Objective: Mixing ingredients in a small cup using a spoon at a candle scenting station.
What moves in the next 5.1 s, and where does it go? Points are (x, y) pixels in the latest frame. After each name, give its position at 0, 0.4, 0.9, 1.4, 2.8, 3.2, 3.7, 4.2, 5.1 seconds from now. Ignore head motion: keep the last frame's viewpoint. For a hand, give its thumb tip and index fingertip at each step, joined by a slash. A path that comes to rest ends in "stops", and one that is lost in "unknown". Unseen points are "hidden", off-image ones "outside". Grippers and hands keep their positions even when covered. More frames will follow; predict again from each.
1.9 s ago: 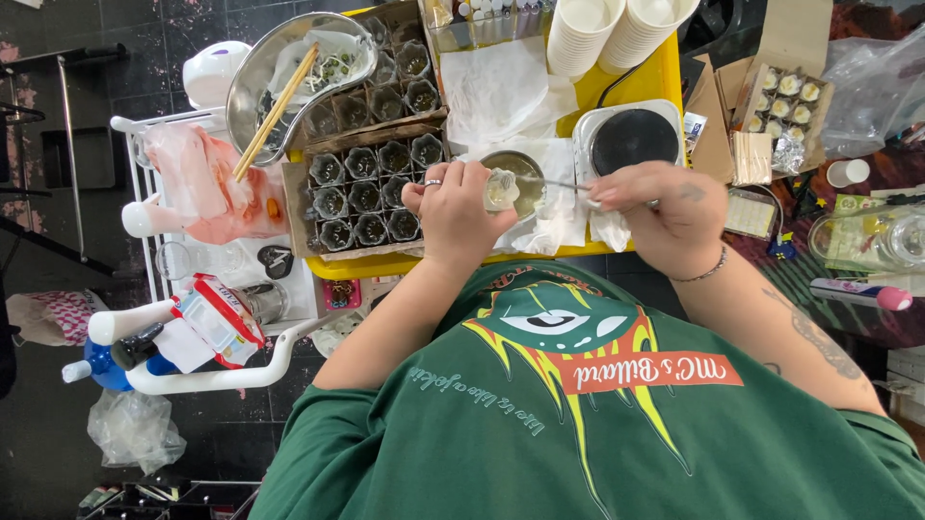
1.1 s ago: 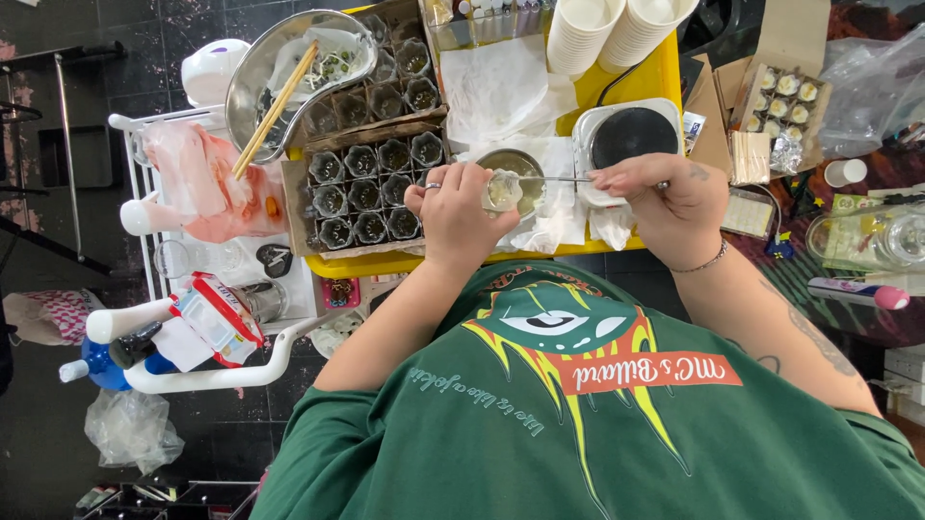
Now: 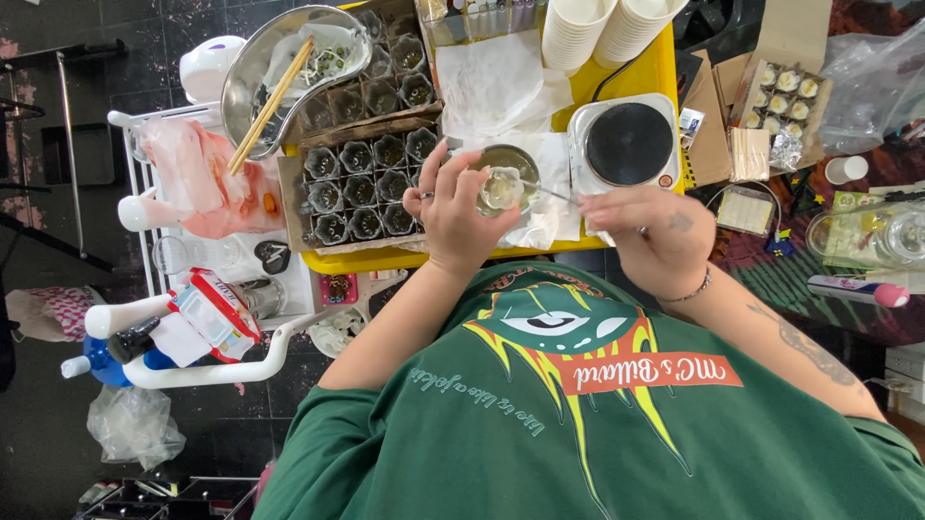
small flower-shaped glass cup: (502, 189) (503, 188) (504, 187) (505, 189) (510, 188) (514, 192) (515, 193) (525, 197) (517, 232)
thin metal spoon: (556, 195) (564, 205) (571, 201) (574, 204) (570, 199) (579, 192) (575, 199) (584, 203) (568, 190)
left hand: (510, 202)/(487, 178) (515, 204)/(492, 178) (511, 201)/(489, 181) (513, 202)/(491, 181) (516, 198)/(497, 178) (522, 208)/(502, 181) (524, 211)/(506, 180) (533, 224)/(521, 182) (505, 263)/(529, 223)
right hand: (602, 213)/(601, 221) (615, 215)/(614, 227) (625, 217)/(629, 227) (629, 219)/(639, 229) (630, 214)/(626, 226) (643, 192)/(653, 202) (638, 199)/(649, 209) (650, 202)/(655, 215) (617, 150)/(628, 152)

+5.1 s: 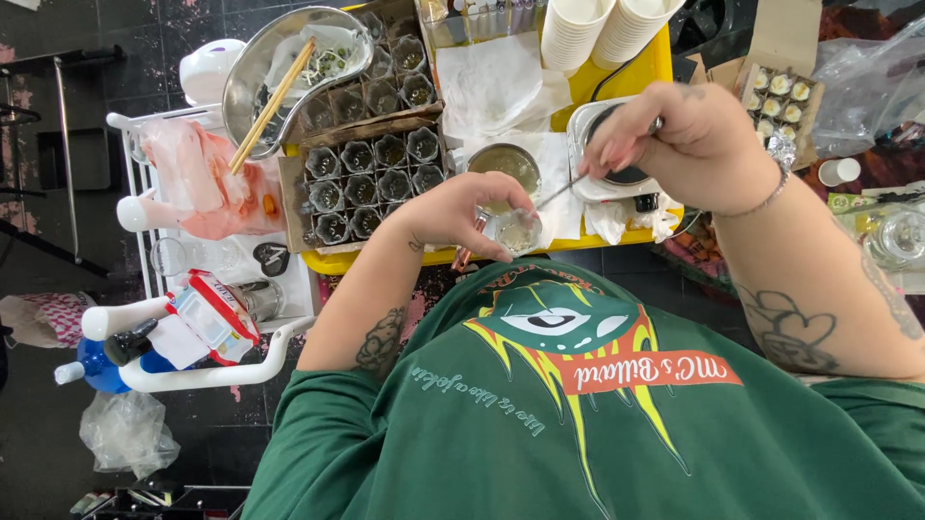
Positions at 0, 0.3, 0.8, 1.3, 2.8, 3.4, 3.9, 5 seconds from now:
small flower-shaped glass cup: (516, 230) (527, 217) (531, 195) (563, 178) (618, 146) stops
thin metal spoon: (567, 186) (566, 192) (545, 234) (617, 191) (654, 141) (658, 142) (654, 139) (671, 133)
left hand: (504, 260)/(528, 221) (522, 247)/(530, 200) (532, 223)/(525, 181) (559, 209)/(564, 161) (614, 175)/(610, 132) stops
right hand: (615, 147)/(626, 148) (618, 182)/(615, 185) (596, 308)/(566, 290) (673, 212)/(667, 221) (672, 150)/(668, 144) (688, 142)/(674, 131) (667, 152)/(664, 139) (715, 120)/(708, 115)

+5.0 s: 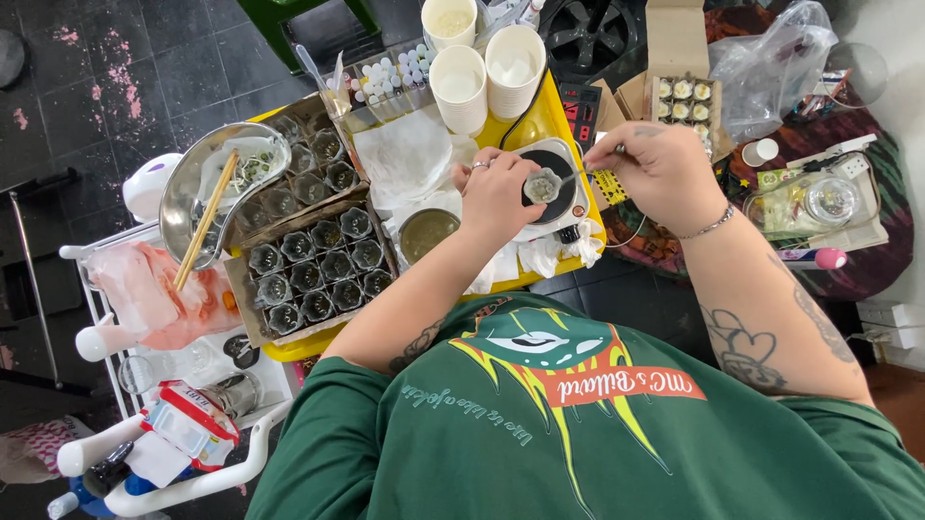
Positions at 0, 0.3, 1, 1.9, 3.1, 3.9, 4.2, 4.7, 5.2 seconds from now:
thin metal spoon: (572, 175) (571, 182) (566, 176) (582, 172) (589, 189) (586, 192) (583, 188) (575, 185) (558, 186)
left hand: (540, 211)/(535, 176) (541, 211)/(536, 174) (557, 218)/(534, 160) (554, 211)/(545, 156) (559, 222)/(557, 179) (562, 225)/(553, 188) (562, 224)/(553, 183) (428, 233)/(438, 204) (410, 293)/(404, 259)
right hand: (608, 158)/(599, 155) (604, 172)/(590, 170) (585, 173)/(579, 165) (606, 180)/(593, 170) (610, 189)/(602, 180) (620, 193)/(601, 189) (622, 192)/(602, 187) (611, 188)/(599, 183) (601, 189)/(582, 184)

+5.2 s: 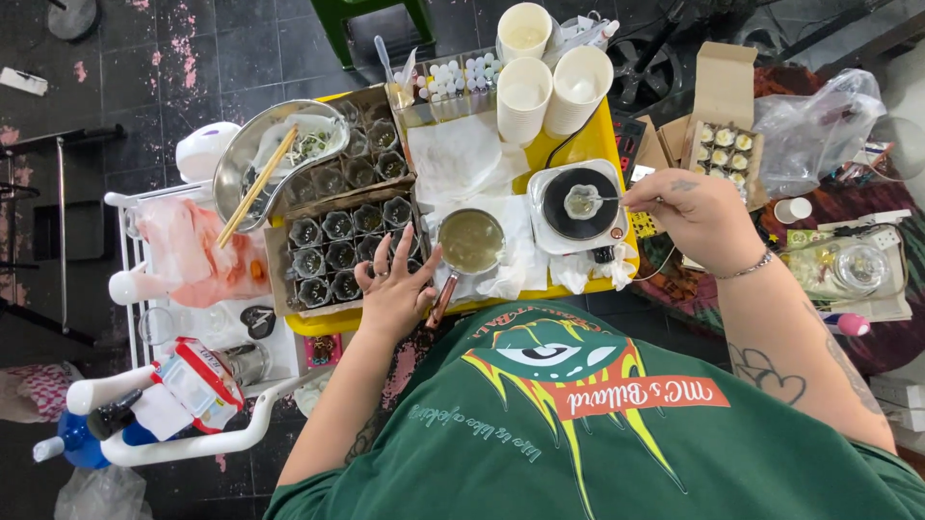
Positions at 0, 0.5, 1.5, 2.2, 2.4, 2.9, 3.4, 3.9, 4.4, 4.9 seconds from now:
left hand: (439, 285)/(438, 252) (445, 284)/(447, 253) (567, 189)/(575, 182) (565, 190)/(580, 188) (566, 188)/(580, 178) (439, 266)/(451, 234) (427, 289)/(434, 260) (570, 228)/(564, 170) (577, 225)/(572, 189) (581, 224)/(568, 187)
right hand: (649, 208)/(632, 199) (646, 204)/(634, 200) (650, 215)/(638, 204) (660, 211)/(641, 202) (657, 208)/(642, 202) (650, 210)/(637, 203) (650, 203)/(641, 195) (639, 190)/(630, 184) (633, 197)/(623, 189) (643, 202)/(626, 191)

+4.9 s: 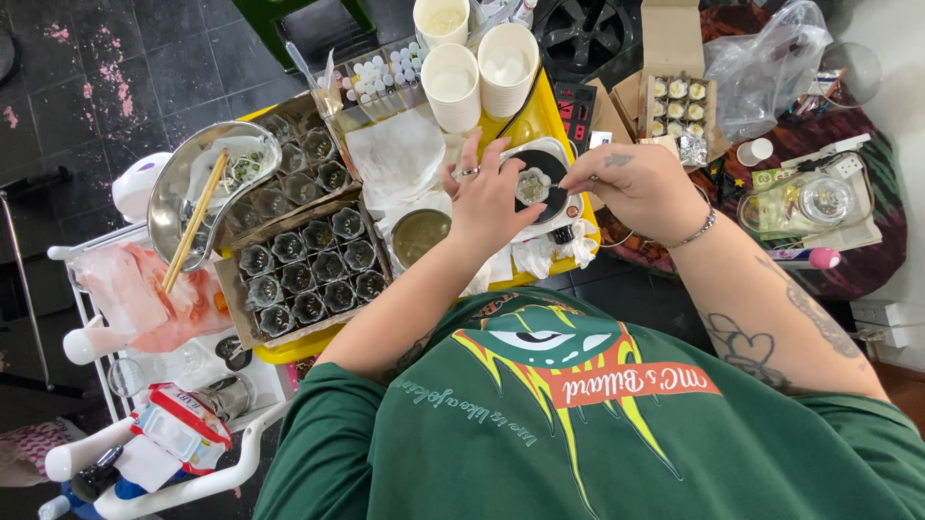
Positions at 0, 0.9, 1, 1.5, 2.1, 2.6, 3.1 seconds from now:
right hand: (591, 187)/(572, 179) (595, 178)/(573, 175) (597, 176)/(575, 173) (601, 176)/(579, 173) (588, 186)/(576, 181) (578, 186)/(563, 178) (567, 173)/(558, 165)

